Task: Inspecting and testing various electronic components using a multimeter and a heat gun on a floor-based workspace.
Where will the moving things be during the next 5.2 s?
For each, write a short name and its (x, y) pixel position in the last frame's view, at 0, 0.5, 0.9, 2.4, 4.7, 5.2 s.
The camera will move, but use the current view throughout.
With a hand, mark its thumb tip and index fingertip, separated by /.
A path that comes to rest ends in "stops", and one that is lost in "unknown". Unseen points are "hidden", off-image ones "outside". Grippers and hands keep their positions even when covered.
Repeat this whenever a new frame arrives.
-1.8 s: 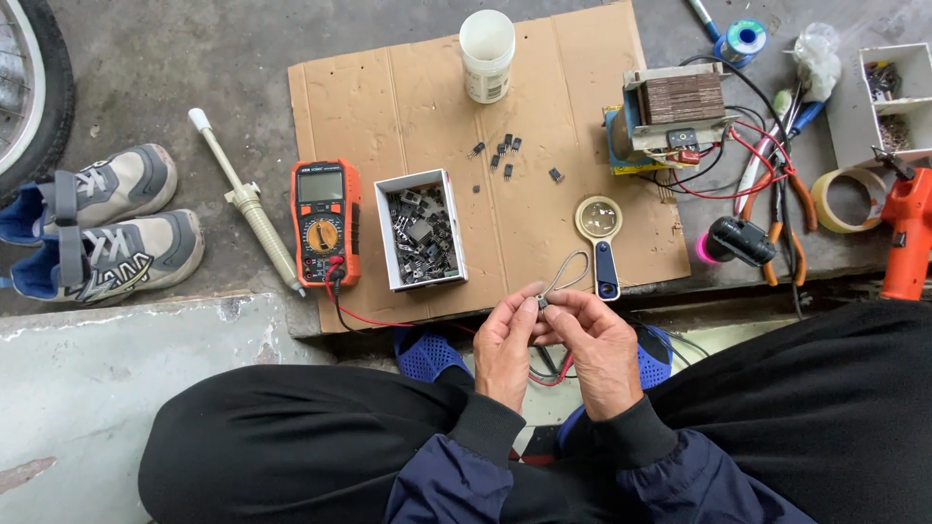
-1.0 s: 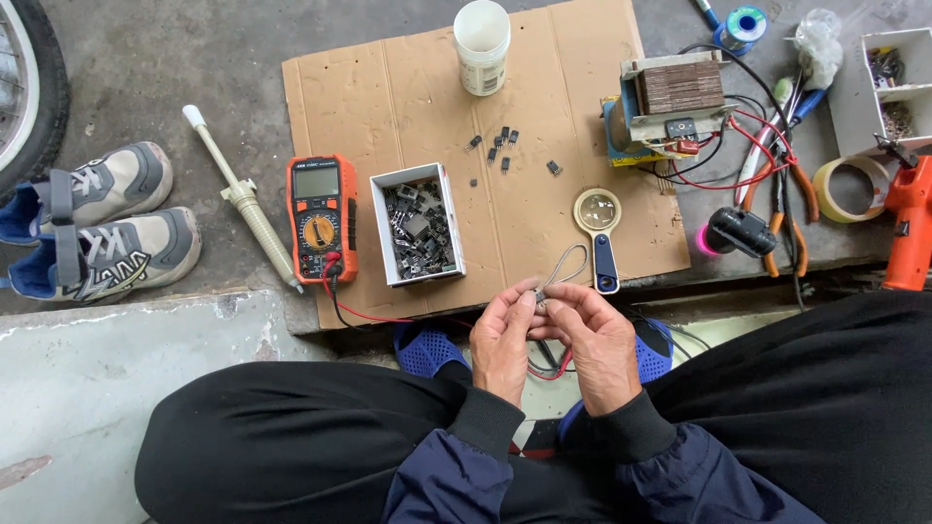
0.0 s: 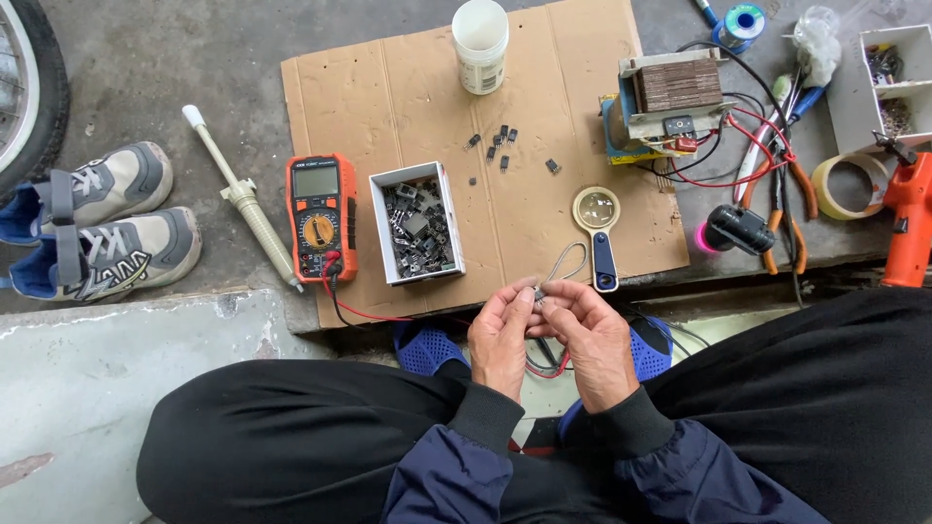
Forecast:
white two-compartment box: (885, 89) (885, 89) (885, 89) (885, 89) (885, 89) (726, 155)
left hand: (528, 295)/(531, 281) (541, 297)/(540, 282) (532, 295)/(530, 278) (507, 300)/(516, 294) (534, 265)/(532, 257) (519, 214)/(513, 210)
right hand: (547, 309)/(546, 285) (548, 309)/(549, 284) (549, 311)/(547, 285) (580, 298)/(577, 276) outside unknown

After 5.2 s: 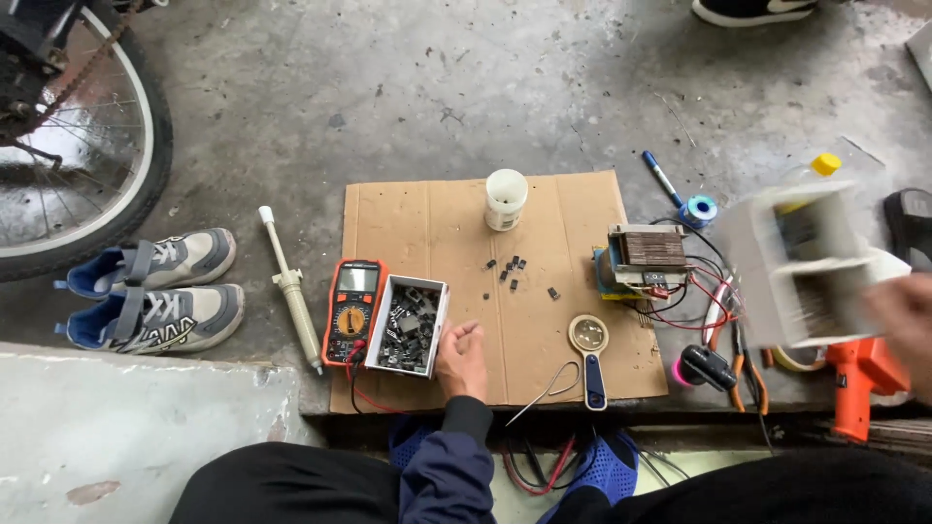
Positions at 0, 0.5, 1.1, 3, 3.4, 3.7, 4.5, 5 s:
small black electronic component: hidden hidden hidden (512, 382) (509, 369) (502, 369) (485, 369) (474, 369)
white two-compartment box: (647, 301) (506, 348) stops
orange soldering gun: (865, 371) (865, 371) (851, 349) hidden hidden hidden (692, 262) (624, 424)
left hand: (480, 329)/(476, 325) (454, 374)/(449, 363) (484, 381)/(478, 373) (504, 386)/(502, 378) (500, 379)/(497, 369) (494, 384)/(491, 374) (463, 376)/(463, 368) (477, 380)/(478, 375)

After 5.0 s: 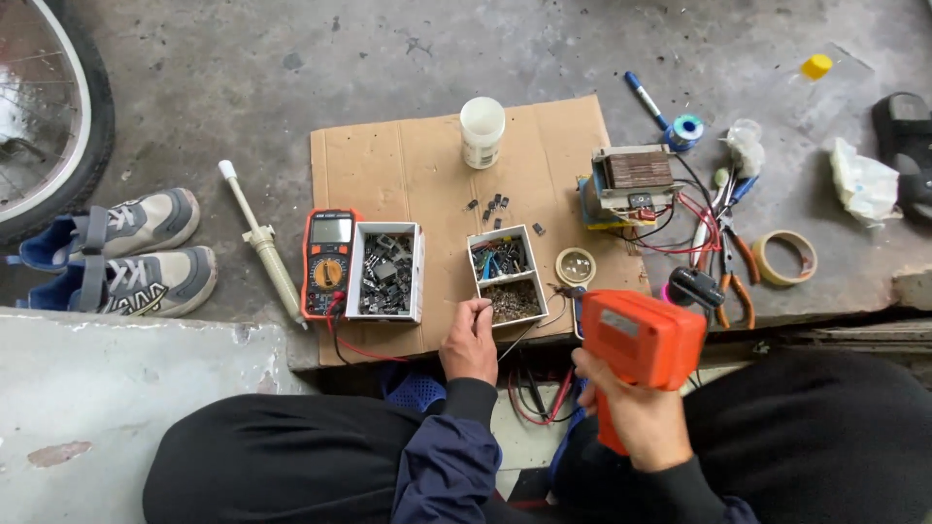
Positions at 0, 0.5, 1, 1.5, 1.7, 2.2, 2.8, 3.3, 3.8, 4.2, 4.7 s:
small black electronic component: (482, 303) (468, 320) (466, 332) (471, 328) (471, 326) (472, 326) stops
orange soldering gun: (638, 342) (596, 340) (585, 339) (577, 338) (576, 340) (589, 348) (582, 364) (569, 369) stops
left hand: (486, 313)/(486, 309) (465, 331)/(463, 324) (456, 336)/(453, 332) (460, 332)/(458, 326) (461, 330)/(459, 323) stops
right hand: (584, 361)/(591, 348) (556, 364)/(559, 366) (544, 360)/(548, 361) (540, 363)/(544, 358) (539, 363)/(543, 357) (545, 370)/(556, 353) (538, 385)/(543, 373) (526, 391)/(535, 353) (525, 389)/(536, 350) (526, 389)/(538, 347) (524, 388)/(533, 360)

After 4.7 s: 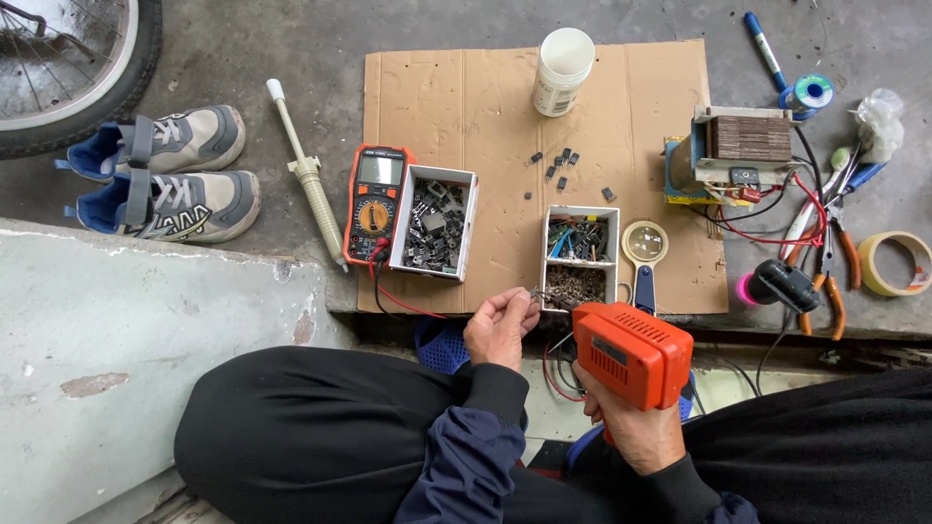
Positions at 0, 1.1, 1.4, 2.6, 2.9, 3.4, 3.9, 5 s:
right hand: (582, 373)/(594, 344) (584, 372)/(590, 356) (590, 369)/(596, 356) (594, 361)/(586, 354) (593, 360)/(586, 353) stops

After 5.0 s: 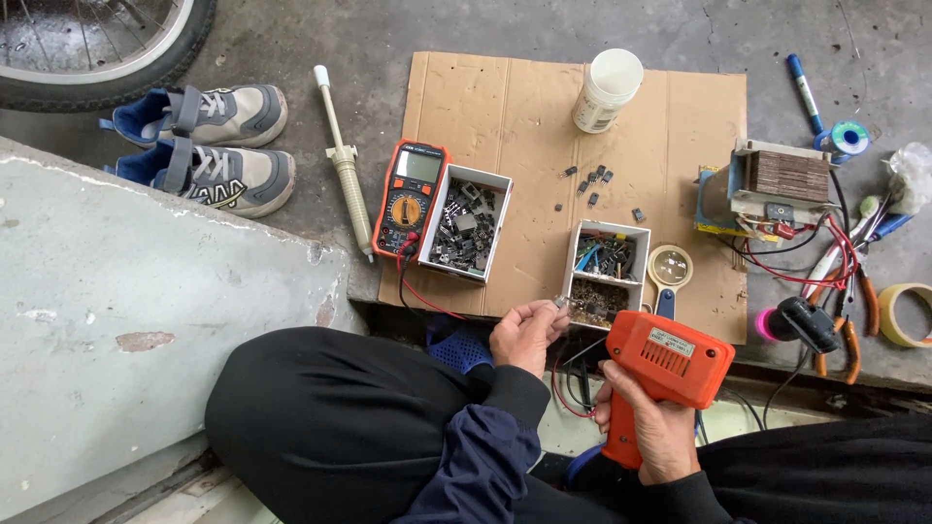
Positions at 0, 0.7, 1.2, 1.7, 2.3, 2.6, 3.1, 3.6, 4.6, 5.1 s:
small black electronic component: (561, 303) (554, 298) (553, 295) (546, 298) (544, 294) (535, 298) (575, 298) (554, 289) (544, 297) (550, 298)
orange soldering gun: (664, 362) (674, 363) (667, 361) (765, 360) (820, 369) (697, 344) (734, 358) (728, 361) (680, 354) (695, 358)
left hand: (550, 310)/(549, 307) (546, 305)/(545, 303) (547, 306)/(542, 301) (543, 307)/(538, 302) (542, 306)/(537, 302) (534, 308)/(525, 300) (573, 310)/(563, 300) (556, 301)/(541, 286) (543, 309)/(538, 297) (548, 309)/(537, 296)
right hand: (613, 372)/(610, 366) (623, 367)/(614, 359) (618, 366)/(612, 359) (713, 339)/(693, 329) (758, 337)/(752, 326) (648, 354)/(642, 337) (687, 356)/(682, 343) (686, 360)/(673, 357) (633, 365)/(637, 358) (644, 362)/(649, 357)

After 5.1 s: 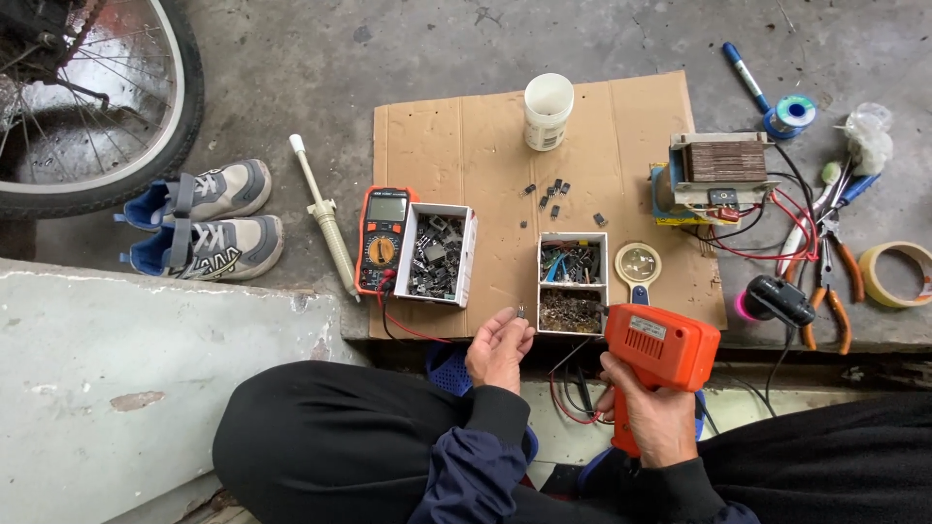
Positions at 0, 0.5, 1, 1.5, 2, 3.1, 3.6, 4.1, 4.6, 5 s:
small black electronic component: (521, 313) (524, 311) (526, 309) (527, 310) (526, 309) (532, 308) (534, 307) (533, 300) (652, 229) (876, 158)
orange soldering gun: (658, 351) (656, 352) (642, 353) (636, 352) (634, 352) (638, 350) (656, 340) (681, 337) outside outside
left hand: (518, 325)/(511, 313) (522, 322)/(516, 314) (523, 321)/(519, 315) (524, 321)/(520, 315) (525, 321)/(520, 315) (528, 320)/(523, 315) (528, 318)/(524, 312) (527, 311)/(524, 302) (637, 246)/(638, 232) (845, 184)/(866, 163)
right hand: (608, 363)/(616, 357) (610, 365)/(607, 356) (597, 369)/(592, 359) (591, 369)/(586, 362) (590, 369)/(587, 360) (593, 364)/(586, 358) (610, 349)/(609, 342) (629, 343)/(629, 336) outside outside

